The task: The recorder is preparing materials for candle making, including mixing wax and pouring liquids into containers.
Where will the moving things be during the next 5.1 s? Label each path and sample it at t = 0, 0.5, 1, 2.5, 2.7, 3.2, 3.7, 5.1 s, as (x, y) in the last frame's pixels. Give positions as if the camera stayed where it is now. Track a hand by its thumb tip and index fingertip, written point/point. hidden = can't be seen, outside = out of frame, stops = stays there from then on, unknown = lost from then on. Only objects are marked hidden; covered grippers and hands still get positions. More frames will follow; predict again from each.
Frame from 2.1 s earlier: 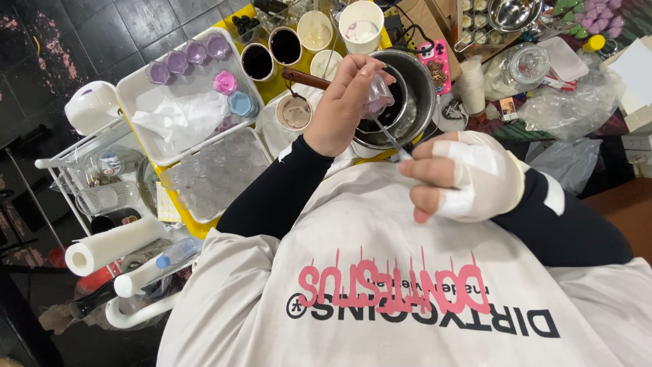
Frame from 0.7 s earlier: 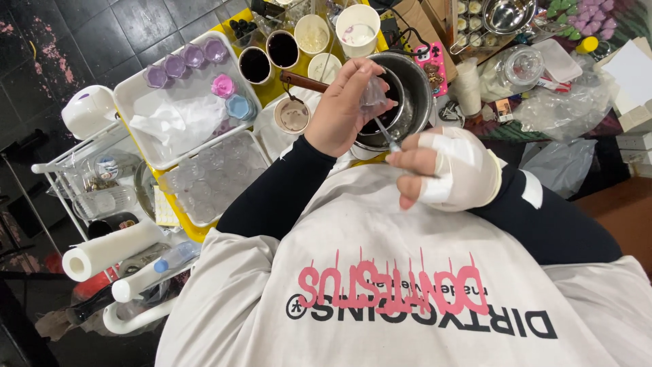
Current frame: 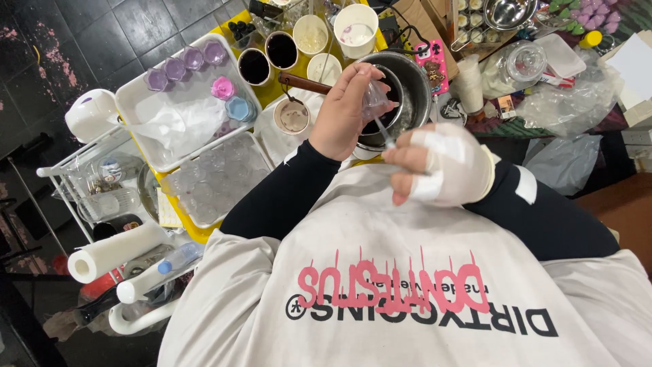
clear plastic candle mold: (375, 100) (371, 97) (374, 95) (377, 86) (362, 80) (346, 99) stops
white-handled metal stirring spoon: (388, 141) (393, 150) (394, 140) (414, 126) (417, 122) (416, 116) (430, 128) (452, 107)
left hand: (364, 71)/(376, 76) (359, 72)/(372, 71) (363, 73)/(374, 73) (369, 63)/(378, 61) (348, 53)/(361, 52) (331, 75)/(342, 74) (326, 82)/(338, 79) (333, 84)/(339, 76)
right hand: (391, 199)/(401, 178) (398, 213)/(408, 192) (398, 201)/(407, 178) (429, 171)/(438, 153) (427, 152)/(438, 142) (423, 133)/(431, 134) (445, 151)/(446, 157) (519, 98)/(491, 107)

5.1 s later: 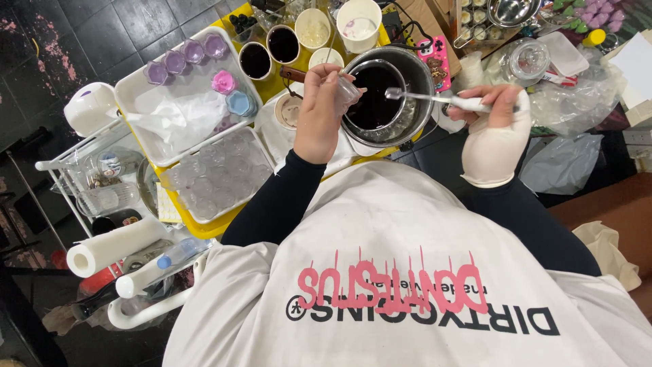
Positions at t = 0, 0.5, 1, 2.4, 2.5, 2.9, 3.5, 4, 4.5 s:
clear plastic candle mold: (345, 94) (362, 104) (360, 104) (346, 92) (349, 93) (357, 82) (361, 82) (355, 87) (342, 94)
white-handled metal stirring spoon: (450, 100) (429, 114) (425, 115) (443, 112) (444, 114) (447, 104) (443, 100) (434, 109) (442, 106)
left hand: (331, 76)/(337, 68) (358, 93)/(363, 80) (357, 97)/(361, 84) (325, 73)/(338, 63) (327, 74)/(341, 64) (351, 77)/(354, 56) (356, 76)/(357, 55) (335, 69)/(347, 58) (316, 66)/(342, 69)
right hand: (517, 91)/(489, 100) (484, 106)/(465, 117) (475, 108)/(460, 123) (475, 111)/(470, 128) (498, 110)/(478, 128) (518, 102)/(491, 113) (524, 96)/(492, 109) (469, 124)/(459, 130) (491, 112)/(474, 121)

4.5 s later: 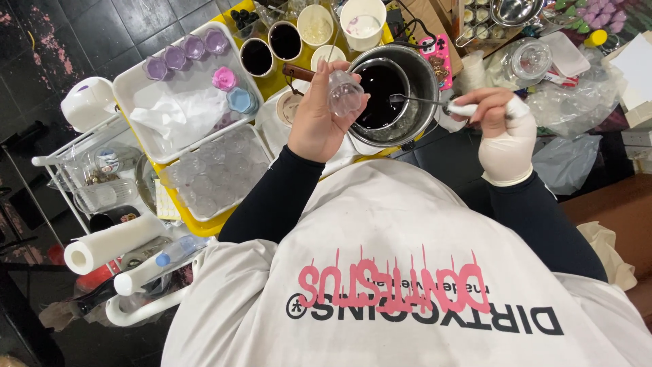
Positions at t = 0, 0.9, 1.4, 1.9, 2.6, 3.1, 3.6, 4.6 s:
clear plastic candle mold: (344, 93) (322, 98) (315, 104) (329, 105) (370, 103) (377, 96) (380, 98) (386, 95)
white-handled metal stirring spoon: (445, 105) (434, 101) (451, 111) (476, 94) (408, 141) (421, 144) (432, 134) (432, 133)
left hand: (318, 64)/(344, 67) (294, 78)/(316, 73) (288, 80)/(315, 79) (304, 89)/(325, 76) (342, 77)/(365, 85) (351, 72)/(370, 82) (356, 72)/(374, 84) (372, 67)/(379, 80)
right hand: (494, 112)/(476, 121) (463, 125)/(461, 123) (510, 88)/(493, 104) (550, 107)/(524, 106) (426, 203)/(434, 177) (440, 208)/(451, 181) (463, 196)/(466, 167) (448, 190)/(461, 170)

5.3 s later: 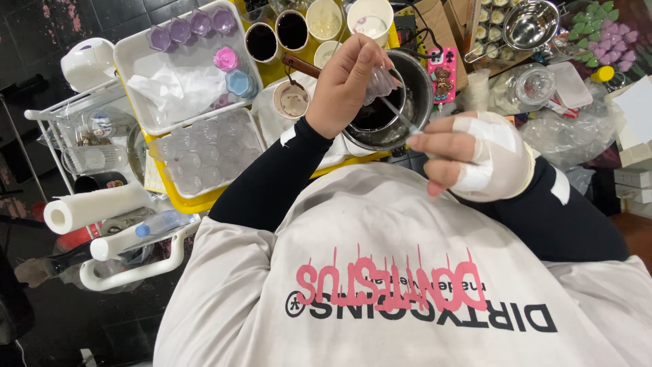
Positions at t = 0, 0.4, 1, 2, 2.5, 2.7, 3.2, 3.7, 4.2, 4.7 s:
clear plastic candle mold: (380, 83) (377, 80) (376, 80) (377, 82) (376, 84) (376, 84) (370, 85) (363, 78) (337, 87) (329, 130)
white-handled metal stirring spoon: (410, 125) (408, 123) (409, 128) (417, 136) (439, 101) (440, 99) (444, 97) (447, 107) (410, 129) (409, 106)
left hand: (367, 50)/(378, 65) (360, 47)/(374, 62) (358, 47)/(370, 63) (360, 52)/(371, 61) (356, 46)/(368, 62) (354, 48)/(368, 66) (343, 54)/(361, 66) (336, 41)/(358, 55) (311, 67)/(334, 66) (298, 128)/(334, 107)
right hand: (418, 188)/(435, 167) (414, 187)/(432, 166) (415, 191)/(431, 168) (422, 180)/(439, 164) (512, 95)/(484, 103) (521, 83)/(489, 99) (516, 72)/(488, 90) (505, 118)/(482, 123) (416, 146)/(420, 141) (418, 116)/(421, 114)

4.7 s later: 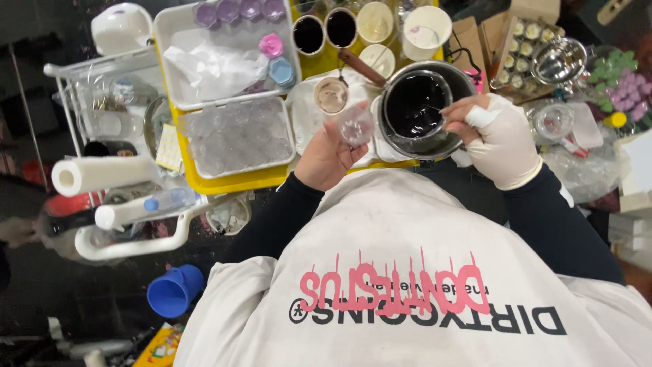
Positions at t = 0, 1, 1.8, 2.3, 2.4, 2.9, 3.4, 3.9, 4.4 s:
white-handled metal stirring spoon: (440, 113) (463, 91) (471, 85) (474, 100) (475, 110) (469, 128) (465, 127) (464, 126) (478, 113)
pink-stained paper cup: (331, 95) (331, 95) (331, 95) (331, 95) (331, 95) (351, 74) (345, 78) (346, 77) (330, 112)
left hand: (326, 120)/(362, 105) (289, 104)/(260, 74) (293, 109)/(271, 77) (339, 112)/(319, 73) (355, 116)/(331, 64) (365, 105)/(351, 41) (357, 108)/(347, 46) (354, 101)/(348, 41) (343, 136)/(323, 77)
right hand: (447, 124)/(450, 122) (478, 90)/(478, 89) (486, 85)/(482, 82) (498, 107)/(494, 116) (499, 118)/(493, 125) (484, 140)/(481, 140) (484, 136)/(481, 141) (483, 135)/(479, 143) (498, 126)/(492, 130)

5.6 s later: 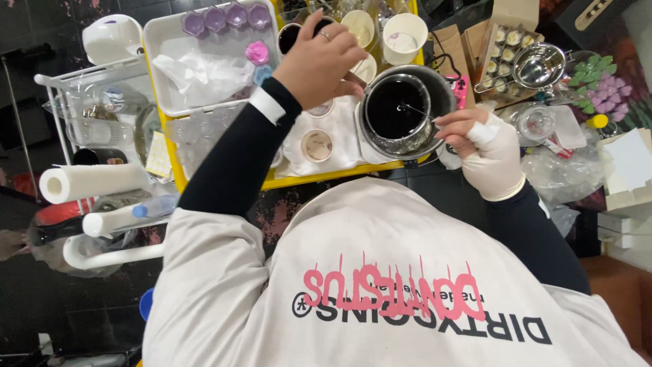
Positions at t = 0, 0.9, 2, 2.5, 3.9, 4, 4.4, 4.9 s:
white-handled metal stirring spoon: (432, 120) (447, 112) (431, 110) (381, 119) (317, 129) stops
small wax pot with wooden handle: (396, 107) (391, 102) (368, 104) (329, 104) (276, 105) stops
left hand: (365, 95)/(367, 53) (343, 95)/(321, 89) (319, 101)/(299, 93) (285, 105)/(265, 100) (249, 126)/(232, 129) stops
right hand: (442, 133)/(444, 134) (467, 121)/(464, 122) (456, 121)/(452, 127) (397, 130)/(399, 137) (332, 142)/(333, 149) stops

